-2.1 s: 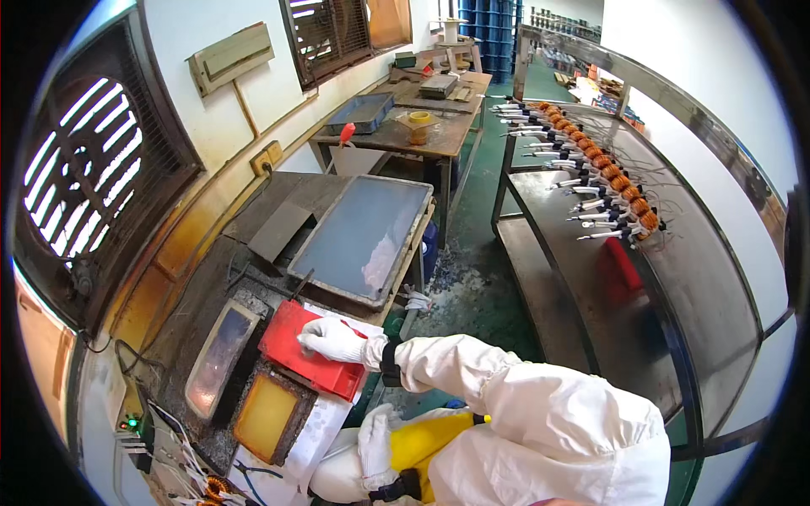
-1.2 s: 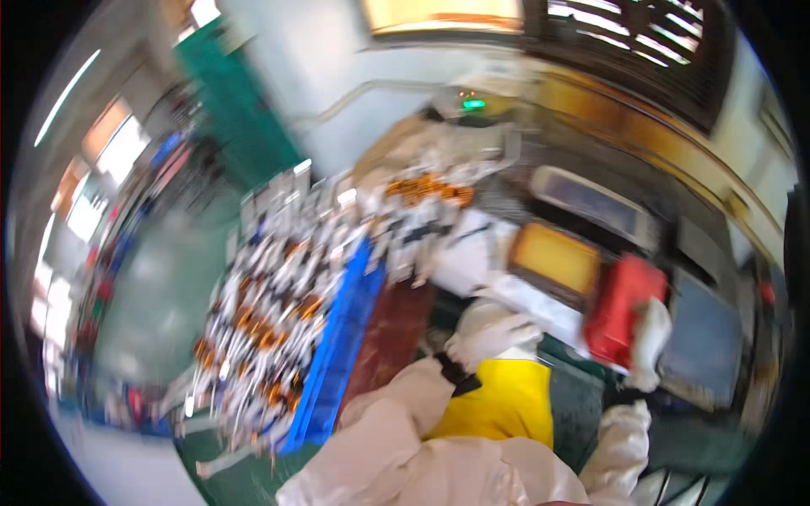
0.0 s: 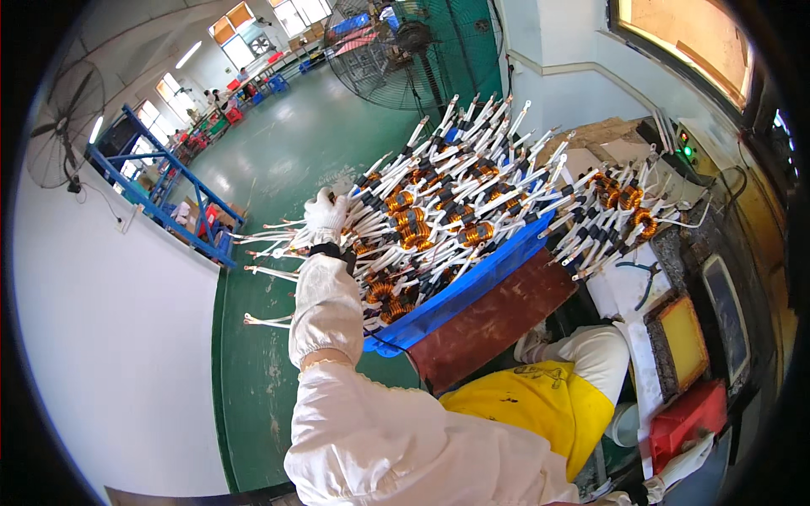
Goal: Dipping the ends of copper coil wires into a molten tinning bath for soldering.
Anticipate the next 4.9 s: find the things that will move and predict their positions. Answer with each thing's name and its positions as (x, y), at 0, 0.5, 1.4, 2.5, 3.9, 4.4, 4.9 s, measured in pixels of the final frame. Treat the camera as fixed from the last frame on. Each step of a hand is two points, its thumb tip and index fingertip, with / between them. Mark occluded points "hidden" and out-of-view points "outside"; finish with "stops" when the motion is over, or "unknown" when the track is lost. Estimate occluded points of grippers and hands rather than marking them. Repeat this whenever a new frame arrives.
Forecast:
copper toroidal coil with white leads: (328, 213) (327, 211) (600, 341) (664, 396) (640, 391) (637, 388) (652, 408)
left hand: (341, 197)/(326, 191) (338, 202)/(326, 198) (605, 351)/(617, 339) (542, 360)/(558, 354) (589, 362)/(600, 345) (601, 358)/(611, 347) (596, 317)/(610, 307)
right hand: (707, 438)/(713, 427) (709, 438)/(707, 431) (568, 370)/(597, 339) (646, 428)/(648, 381) (614, 411)/(634, 394) (602, 409)/(612, 399) (642, 429)/(643, 410)

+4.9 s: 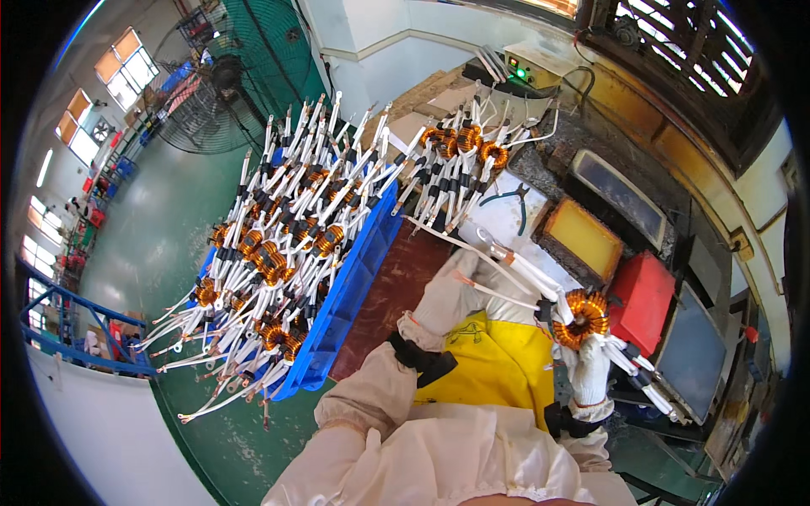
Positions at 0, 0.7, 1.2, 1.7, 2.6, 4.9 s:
copper toroidal coil with white leads: (580, 319) (643, 287) (649, 281) (644, 278) (636, 279) (662, 260)
left hand: (477, 265)/(488, 248) (579, 323)/(582, 332) (578, 285)/(582, 282) (562, 243)/(568, 245) (566, 277)/(571, 293) (629, 246)/(624, 252)
right hand: (586, 338)/(577, 320) (640, 301)/(642, 293) (657, 289)/(654, 286) (649, 286)/(645, 284) (633, 287)/(636, 282) (670, 258)/(660, 259)

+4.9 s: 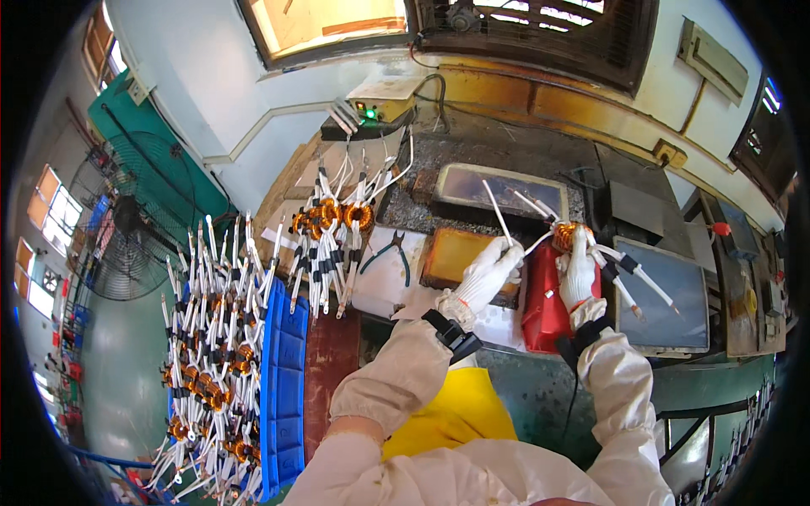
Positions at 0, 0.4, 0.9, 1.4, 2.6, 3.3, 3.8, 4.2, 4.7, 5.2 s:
copper toroidal coil with white leads: (571, 239) (564, 227) (563, 224) stops
left hand: (519, 250)/(519, 255) (514, 236)/(515, 240) (516, 232)/(516, 240) (516, 230)/(517, 238) (495, 231)/(498, 235) (482, 230)/(489, 234) stops
right hand: (582, 229)/(573, 235) (577, 216)/(568, 220) (577, 212)/(568, 218) (575, 210)/(567, 215) (559, 214)/(559, 221) (547, 217)/(562, 223) stops

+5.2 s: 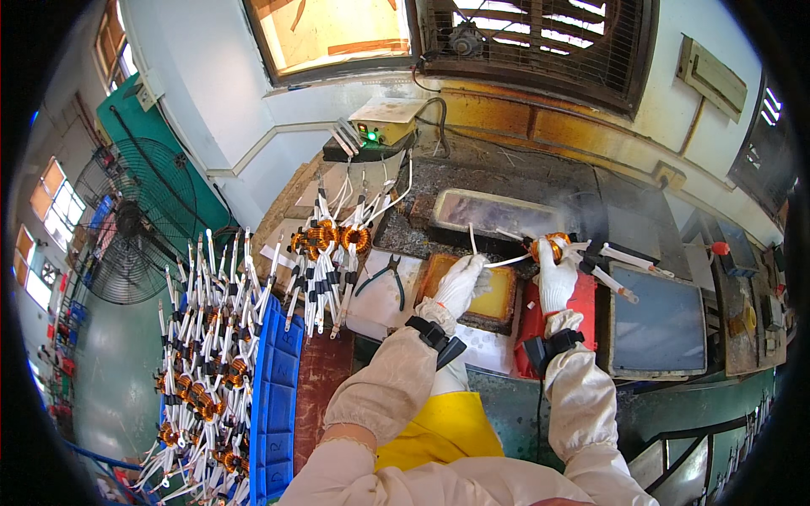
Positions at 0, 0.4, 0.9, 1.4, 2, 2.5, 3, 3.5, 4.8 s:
copper toroidal coil with white leads: (552, 248) (553, 248) (553, 248) (554, 248) (555, 246) (558, 247) (560, 247) (559, 247) (601, 279)
right hand: (543, 242)/(558, 248) (545, 242)/(558, 246) (543, 241)/(558, 245) (546, 242)/(559, 247) (550, 241)/(557, 247) (552, 242)/(560, 247) (555, 242)/(562, 248) (555, 241)/(558, 248) (613, 278)/(604, 273)

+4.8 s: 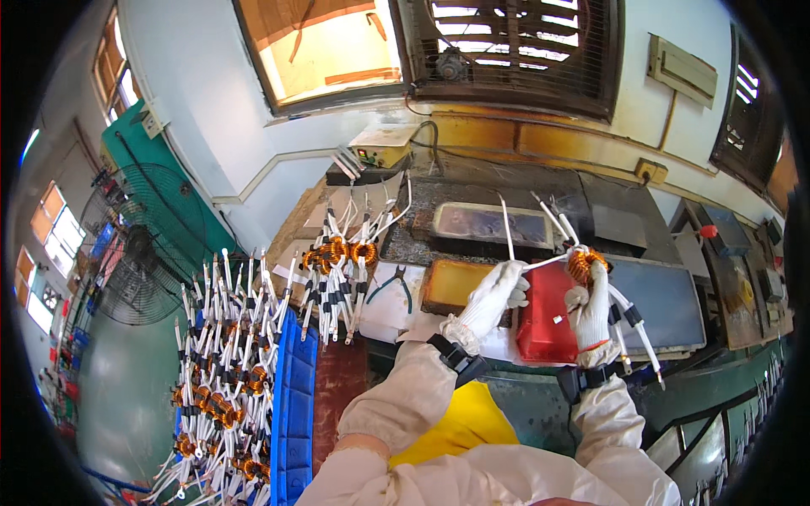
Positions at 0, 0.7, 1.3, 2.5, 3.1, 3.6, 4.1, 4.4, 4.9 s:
copper toroidal coil with white leads: (585, 264) (584, 336) (578, 353) (575, 368) (571, 366) (569, 372) (580, 363) (491, 274) (348, 266)
left hand: (514, 270)/(525, 273) (552, 340)/(581, 340) (565, 358)/(569, 351) (571, 391)/(566, 361) (566, 393)/(565, 364) (567, 399)/(564, 372) (574, 389)/(571, 357) (501, 303)/(492, 279) (366, 287)/(346, 273)
right hand: (597, 263)/(589, 260) (609, 343)/(592, 326) (593, 370)/(584, 380) (600, 362)/(612, 330) (636, 351)/(642, 329) (656, 361)/(650, 361) (694, 312)/(692, 302) (642, 303)/(640, 292) (561, 287)/(554, 286)

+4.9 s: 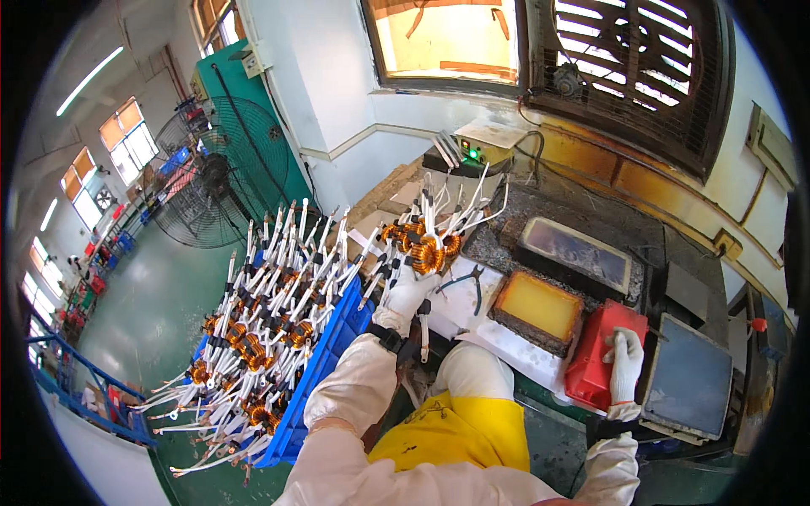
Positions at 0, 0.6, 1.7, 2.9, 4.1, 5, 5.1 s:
copper toroidal coil with white leads: (427, 254) (426, 239) (430, 238) (421, 240) stops
left hand: (439, 280)/(421, 260) (426, 252)/(419, 235) (429, 270)/(418, 243) (338, 366)/(310, 345) (312, 358)/(303, 348) (209, 359)/(195, 360) (212, 352)/(198, 356)
right hand: (619, 334)/(613, 331) (623, 340)/(617, 338) (622, 335)/(617, 333) (632, 337)/(633, 321) (614, 332)/(607, 328) (624, 337)/(620, 334) (631, 346)/(626, 344)

